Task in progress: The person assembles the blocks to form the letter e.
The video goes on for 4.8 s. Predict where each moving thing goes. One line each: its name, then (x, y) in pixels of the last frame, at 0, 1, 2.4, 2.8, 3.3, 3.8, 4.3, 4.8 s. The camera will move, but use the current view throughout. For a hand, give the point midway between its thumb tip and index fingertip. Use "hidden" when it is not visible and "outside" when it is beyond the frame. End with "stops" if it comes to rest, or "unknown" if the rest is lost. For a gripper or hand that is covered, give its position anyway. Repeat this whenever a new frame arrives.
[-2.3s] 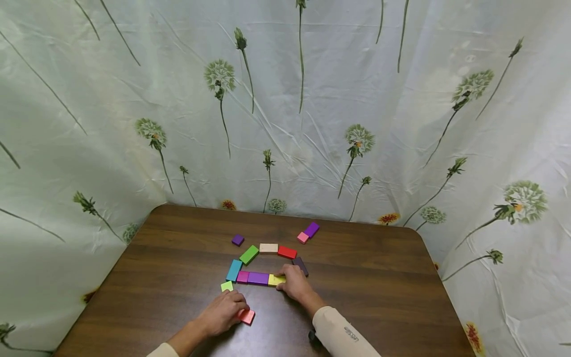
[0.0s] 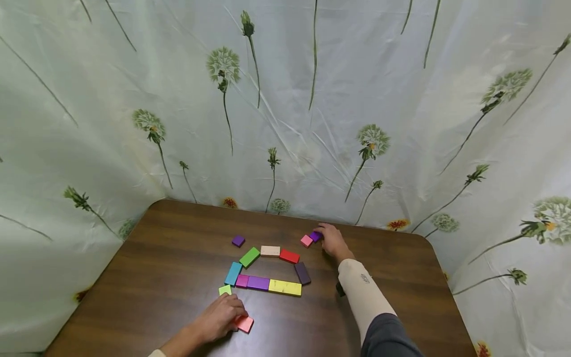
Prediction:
purple rectangular block: (317, 236) (331, 258) (274, 327) (265, 334) stops
right hand: (317, 239) (328, 261) (269, 332) (260, 339) stops

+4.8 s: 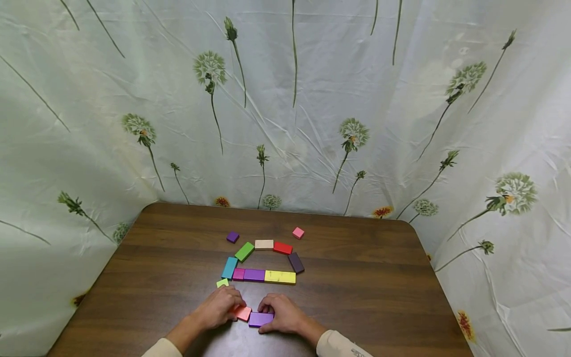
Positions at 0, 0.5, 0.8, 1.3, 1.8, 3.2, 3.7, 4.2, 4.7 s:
small dark purple square block: (232, 237) (232, 237) (232, 237) (232, 237) (232, 236) (276, 273) (285, 305) (282, 321) (279, 321)
right hand: (255, 325) (257, 317) (258, 287) (239, 245) (228, 239) (271, 277) (280, 310) (277, 327) (274, 327)

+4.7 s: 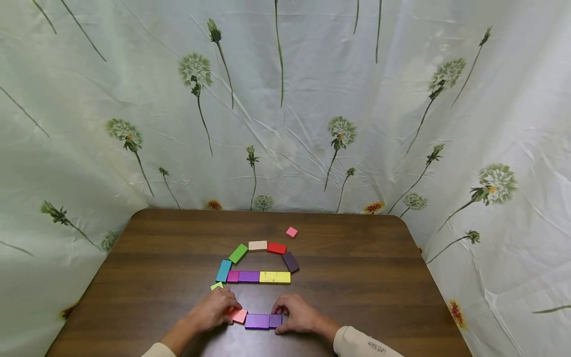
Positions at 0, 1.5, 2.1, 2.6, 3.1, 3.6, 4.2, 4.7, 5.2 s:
small pink square block: (292, 232) (292, 232) (292, 231) (291, 231) (295, 235) (306, 257) (298, 296) (291, 322) (288, 323)
right hand: (271, 328) (283, 285) (288, 233) (287, 234) (290, 238) (301, 261) (294, 302) (287, 327) (283, 329)

